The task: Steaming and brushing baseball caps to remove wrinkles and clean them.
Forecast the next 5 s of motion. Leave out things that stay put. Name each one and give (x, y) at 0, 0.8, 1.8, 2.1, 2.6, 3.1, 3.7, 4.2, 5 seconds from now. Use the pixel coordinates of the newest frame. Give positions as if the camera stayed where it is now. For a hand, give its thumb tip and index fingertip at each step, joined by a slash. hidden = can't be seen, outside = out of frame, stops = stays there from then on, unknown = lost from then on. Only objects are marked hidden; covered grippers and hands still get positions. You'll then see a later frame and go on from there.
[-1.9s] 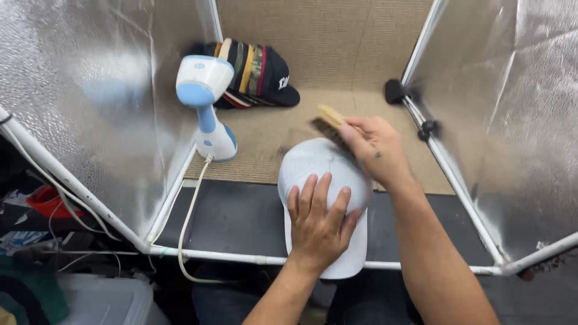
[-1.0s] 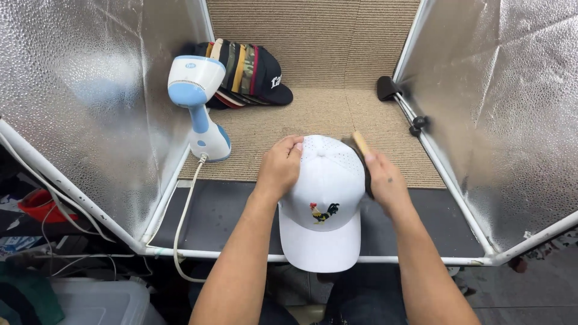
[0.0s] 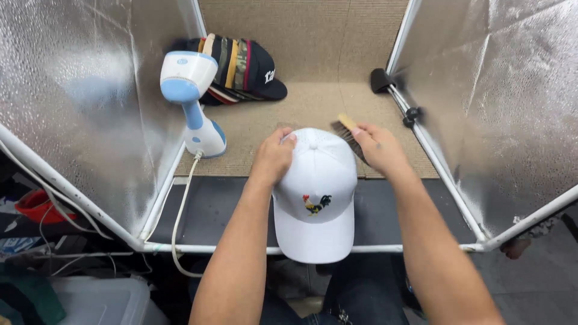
wooden bristle brush: (351, 135) (377, 170) (335, 249) (355, 239) (378, 217) (342, 236) (359, 164) (335, 217) (351, 168)
right hand: (355, 130)/(355, 129) (376, 180)/(385, 163) (358, 263)/(352, 241) (372, 255)/(366, 228) (379, 239)/(378, 207) (361, 233)/(353, 214) (354, 190)/(365, 163) (346, 232)/(351, 207) (358, 169)/(361, 153)

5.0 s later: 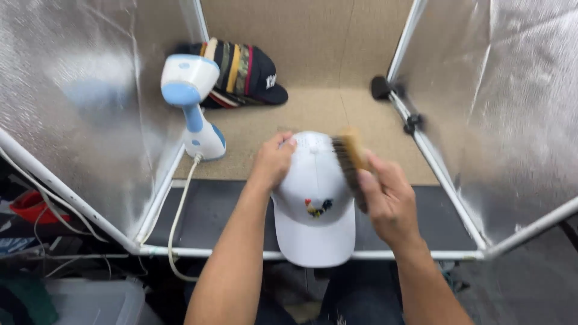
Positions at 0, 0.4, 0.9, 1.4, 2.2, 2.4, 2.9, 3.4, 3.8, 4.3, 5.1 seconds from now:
wooden bristle brush: (351, 165) (360, 171) (309, 129) (258, 167) (264, 194) (285, 191) (254, 168) (252, 154) (255, 154) (253, 163) (261, 159)
left hand: (290, 137)/(290, 133) (292, 137)/(288, 132) (326, 141)/(294, 116) (279, 180)/(250, 150) (281, 214)/(261, 188) (282, 210)/(269, 185) (260, 172)/(244, 165) (257, 156)/(243, 147) (261, 166)/(247, 155) (252, 165)/(245, 168) (263, 156)/(257, 164)
right hand: (358, 166)/(361, 150) (361, 156)/(358, 159) (325, 163)/(319, 141) (328, 147)/(324, 140) (317, 134)/(311, 134) (319, 133)/(312, 133) (326, 136)/(315, 131) (333, 137)/(326, 129) (304, 199)/(319, 166) stops

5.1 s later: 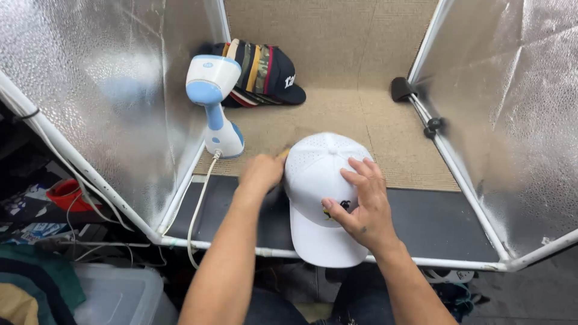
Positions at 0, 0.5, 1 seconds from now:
wooden bristle brush: (282, 159) (277, 177) (287, 150)
left hand: (284, 156)/(278, 164) (271, 168)/(271, 169) (289, 165)/(285, 163)
right hand: (322, 202)/(342, 172) (327, 201)/(361, 160) (333, 207)/(363, 167)

